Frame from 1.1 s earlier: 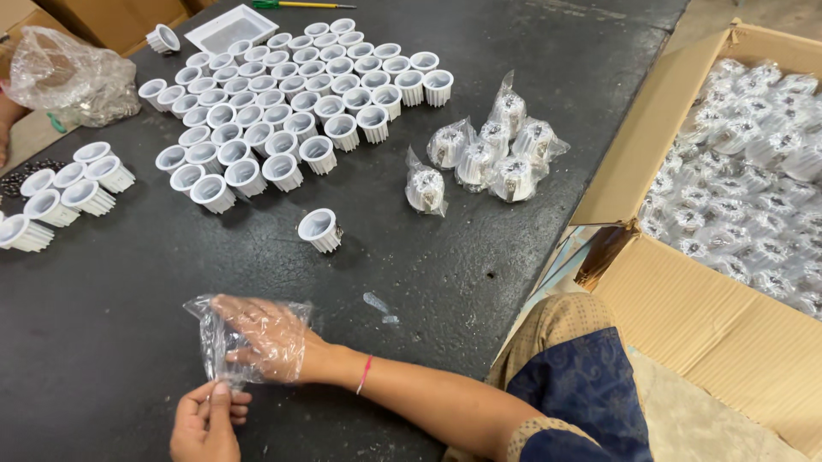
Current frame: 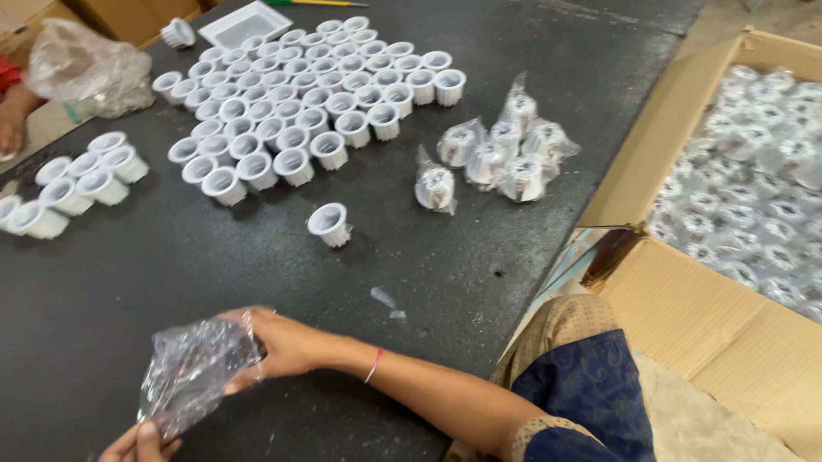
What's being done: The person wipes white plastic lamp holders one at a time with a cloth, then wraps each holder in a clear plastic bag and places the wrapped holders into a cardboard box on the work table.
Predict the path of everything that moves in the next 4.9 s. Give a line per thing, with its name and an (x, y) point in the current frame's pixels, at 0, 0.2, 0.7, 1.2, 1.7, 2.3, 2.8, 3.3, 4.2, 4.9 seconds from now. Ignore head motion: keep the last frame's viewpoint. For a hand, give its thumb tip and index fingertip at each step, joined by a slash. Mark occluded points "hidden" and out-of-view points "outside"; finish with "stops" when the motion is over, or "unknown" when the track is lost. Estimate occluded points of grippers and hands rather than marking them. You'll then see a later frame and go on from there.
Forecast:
clear plastic bag: (199, 370) (207, 365) (211, 407) (162, 392) (144, 401) (149, 403) (155, 402) (169, 402) (253, 381) (217, 367)
white plastic lamp holder: (330, 225) (330, 225) (330, 225) (330, 225) (325, 227) (281, 348) (232, 365) (210, 372) (213, 399) (177, 404)
left hand: (147, 413)/(162, 412) (155, 422)/(152, 421) (122, 423)/(126, 427) (237, 378)/(185, 363) (208, 384)/(200, 372) (205, 383)/(197, 367) (229, 378)/(220, 366) (223, 372)/(212, 354) (206, 395)/(195, 373) (207, 382)/(172, 380)
right hand: (231, 395)/(217, 320) (244, 397)/(211, 323) (258, 433)/(196, 377) (260, 386)/(211, 329) (316, 250)/(308, 231) (273, 318)/(274, 328) (255, 347)/(248, 350) (255, 347)/(240, 348) (249, 397)/(221, 382) (242, 399)/(222, 303)

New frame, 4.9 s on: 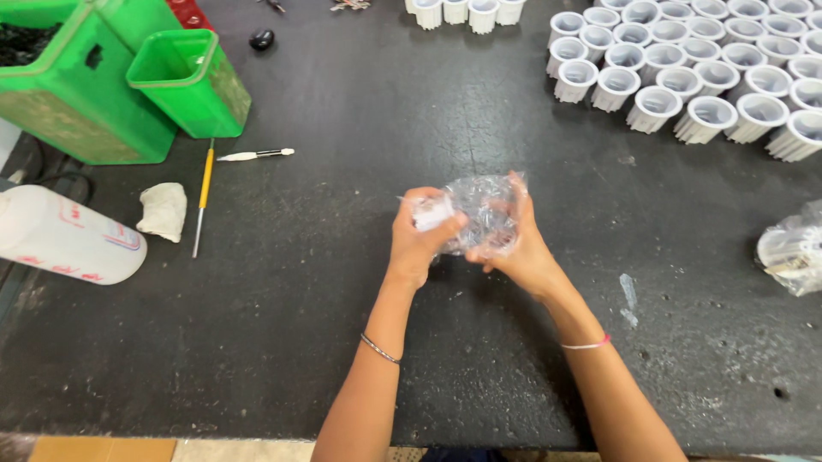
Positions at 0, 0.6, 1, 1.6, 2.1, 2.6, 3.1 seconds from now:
clear plastic bag: (471, 216) (465, 223) (448, 216) (463, 216) (502, 229) (555, 213) hidden
white plastic lamp holder: (433, 214) (485, 228) (470, 218) (460, 217) (496, 232) (548, 215) hidden
left hand: (459, 219)/(439, 196) (467, 226)/(464, 204) (465, 225)/(447, 200) (484, 226)/(453, 194) (516, 256)/(490, 193) (526, 264)/(484, 183) (504, 238)/(468, 181)
right hand: (472, 253)/(512, 175) (501, 225)/(499, 211) (465, 236)/(472, 206) (479, 226)/(474, 211) (516, 208)/(506, 221) (583, 188)/(567, 192) unknown

